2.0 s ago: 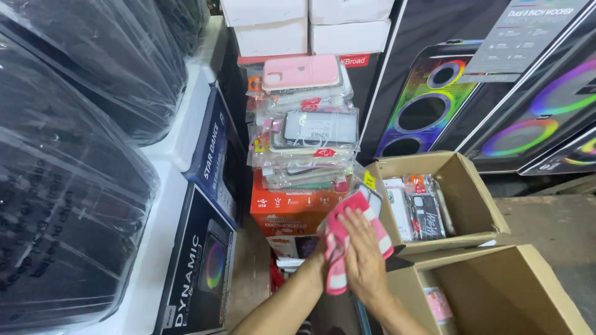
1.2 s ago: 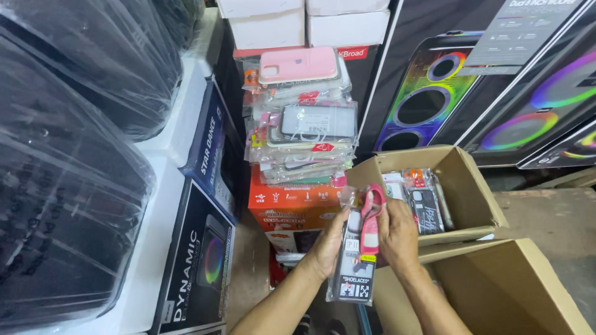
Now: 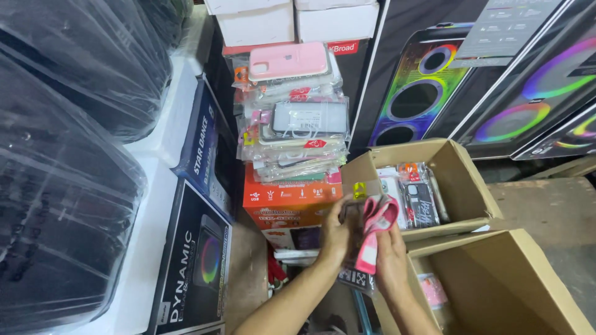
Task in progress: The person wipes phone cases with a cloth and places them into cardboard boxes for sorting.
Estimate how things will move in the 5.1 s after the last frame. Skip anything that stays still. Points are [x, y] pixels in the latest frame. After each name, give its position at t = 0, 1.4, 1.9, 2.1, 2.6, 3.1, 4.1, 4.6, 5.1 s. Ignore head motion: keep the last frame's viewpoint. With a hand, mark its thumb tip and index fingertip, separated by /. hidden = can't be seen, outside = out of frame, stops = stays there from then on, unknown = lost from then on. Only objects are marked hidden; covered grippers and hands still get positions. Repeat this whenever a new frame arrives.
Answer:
pink and white striped cloth: [375, 231] [377, 210] [363, 243] [370, 226] [377, 259] [377, 244] [376, 223] [389, 239] [423, 242]
bagged black and white 'Shoelaces' phone case: [357, 244] [363, 254] [361, 217] [362, 240] [356, 219] [366, 235] [362, 261] [377, 239] [406, 243]
left hand: [354, 209]/[345, 194] [365, 210]/[384, 209] [346, 197]/[372, 206] [358, 208]/[381, 212] [355, 202]/[358, 192] [368, 217]/[369, 204] [365, 214]/[384, 218] [382, 215]/[391, 201] [411, 219]/[417, 213]
right hand: [382, 228]/[378, 213] [383, 204]/[379, 195] [374, 236]/[371, 222] [369, 226]/[372, 201] [387, 247]/[391, 229] [385, 239]/[384, 222] [382, 216]/[383, 200] [393, 239]/[397, 217] [439, 236]/[443, 220]

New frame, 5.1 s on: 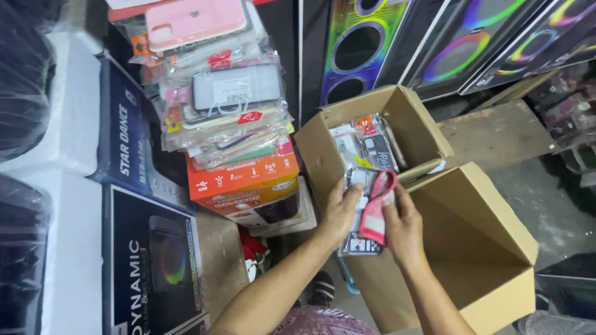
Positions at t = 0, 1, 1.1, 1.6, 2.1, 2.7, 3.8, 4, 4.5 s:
pink and white striped cloth: [377, 207] [480, 251] [475, 250] [489, 245] [497, 253] [501, 245] [283, 219] [278, 219] [275, 174]
bagged black and white 'Shoelaces' phone case: [359, 212] [429, 216] [427, 219] [385, 223] [387, 230] stops
bagged blue patterned phone case: [236, 88] [236, 88] [236, 88] [236, 88] [236, 88] [236, 88] [217, 120] [205, 118] [273, 193]
left hand: [362, 186]/[368, 178] [430, 213]/[433, 204] [426, 218]/[428, 210] [429, 228]/[430, 225] [460, 233]/[460, 229] [450, 242]/[450, 234] [212, 153]/[204, 124] [198, 142]/[190, 118] [243, 194]/[259, 174]
right hand: [391, 197]/[393, 181] [495, 246]/[502, 237] [491, 246]/[497, 238] [503, 242]/[508, 233] [511, 251]/[524, 245] [517, 244]/[526, 240] [297, 201]/[290, 186] [290, 200]/[283, 189] [281, 170]/[288, 142]

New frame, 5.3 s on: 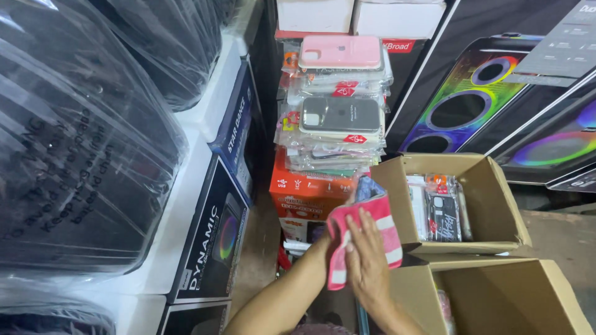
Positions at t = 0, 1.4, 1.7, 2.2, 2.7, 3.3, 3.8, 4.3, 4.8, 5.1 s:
pink and white striped cloth: [363, 236] [427, 224] [380, 234] [378, 233] [377, 214] [378, 225] [408, 228] [361, 248] [385, 217] [367, 232]
bagged blue patterned phone case: [367, 207] [377, 236] [365, 240] [361, 253] [360, 252] [361, 243] [374, 240] [361, 221] [372, 250] [365, 232]
left hand: [351, 211]/[376, 210] [370, 226]/[371, 204] [375, 226]/[357, 203] [355, 211]/[382, 216] [348, 210]/[384, 208] [353, 211]/[374, 213] [361, 221]/[365, 213] [364, 217]/[369, 212] [366, 221]/[384, 227] [344, 206]/[383, 215]
right hand: [354, 239]/[354, 214] [441, 208]/[418, 194] [390, 230]/[397, 206] [377, 234]/[379, 211] [361, 218]/[356, 194] [384, 221]/[391, 196] [409, 220]/[392, 206] [360, 252]/[369, 226] [391, 219]/[390, 197] [356, 239]/[355, 213]

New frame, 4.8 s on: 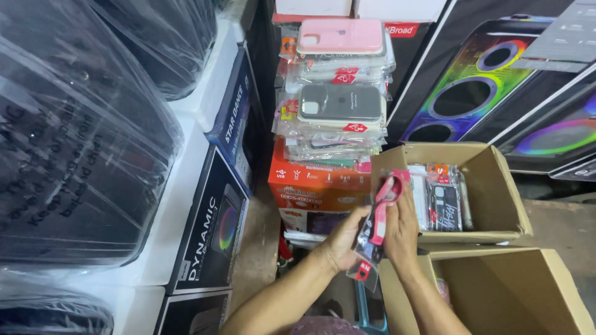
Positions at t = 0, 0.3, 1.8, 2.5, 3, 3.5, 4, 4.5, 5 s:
pink and white striped cloth: [386, 203] [368, 217] [430, 215] [423, 232] [440, 224] [514, 255] [554, 323] [541, 327] [497, 283]
bagged blue patterned phone case: [372, 236] [365, 218] [381, 217] [412, 233] [426, 255] [462, 249] [531, 258] [447, 279] [447, 279]
left hand: [366, 207]/[385, 213] [345, 192]/[384, 201] [367, 206]/[372, 193] [404, 216]/[422, 213] [418, 220]/[445, 238] [454, 247]/[457, 247] [507, 253]/[517, 238] [467, 260]/[475, 252] [466, 244]/[477, 232]
right hand: [392, 205]/[392, 182] [357, 224]/[356, 198] [430, 204]/[417, 194] [425, 235]/[421, 224] [441, 225]/[447, 204] [519, 251]/[522, 238] [584, 327]/[588, 316] [567, 329]/[565, 319] [523, 281]/[517, 270]

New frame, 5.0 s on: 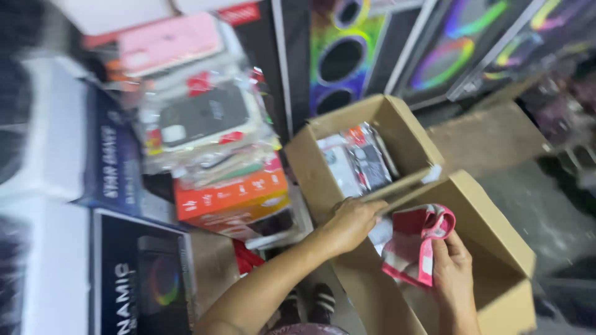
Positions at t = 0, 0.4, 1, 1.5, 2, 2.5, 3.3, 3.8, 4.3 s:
pink and white striped cloth: [416, 242] [322, 213] [279, 208] [296, 197] [268, 223] [260, 244] [315, 194] [273, 244] [255, 243]
dark grey phone case in white-backed pack: [203, 117] [203, 117] [205, 125] [267, 191] [268, 197] [273, 207] [289, 231] [270, 214] [280, 212]
left hand: [377, 218]/[384, 202] [235, 150]/[227, 122] [195, 150]/[188, 127] [231, 206]/[223, 194] [241, 209]/[274, 200] [241, 213]/[271, 205] [268, 232]/[282, 222] [257, 219]/[273, 213] [260, 220]/[283, 205]
right hand: [435, 232]/[428, 222] [331, 198]/[323, 191] [285, 192]/[277, 187] [289, 183]/[281, 171] [278, 232]/[273, 207] [265, 255]/[247, 230] [310, 181]/[297, 179] [278, 244]/[274, 223] [255, 263]/[242, 236]

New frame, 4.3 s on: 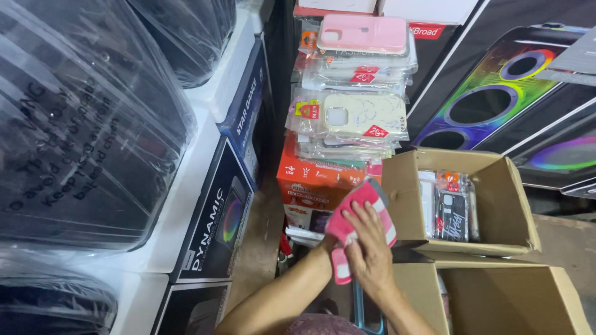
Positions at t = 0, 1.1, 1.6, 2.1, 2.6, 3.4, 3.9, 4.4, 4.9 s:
pink and white striped cloth: [359, 223] [364, 209] [383, 204] [385, 210] [375, 230] [363, 230] [374, 237] [380, 224] [369, 210]
dark grey phone case in white-backed pack: [365, 210] [350, 220] [360, 222] [364, 225] [358, 216] [348, 205] [352, 205] [365, 224] [352, 222]
left hand: [352, 208]/[374, 205] [337, 206]/[370, 205] [355, 213]/[372, 215] [364, 215]/[372, 214] [352, 210]/[357, 208] [346, 201]/[350, 202] [346, 198]/[354, 193] [358, 216]/[365, 205] [348, 205]/[366, 207]
right hand: [351, 239]/[350, 212] [350, 221]/[351, 202] [387, 198]/[388, 193] [390, 209]/[397, 191] [383, 227]/[387, 209] [361, 245]/[360, 221] [380, 252]/[375, 225] [384, 223]/[381, 205] [362, 224]/[359, 198]

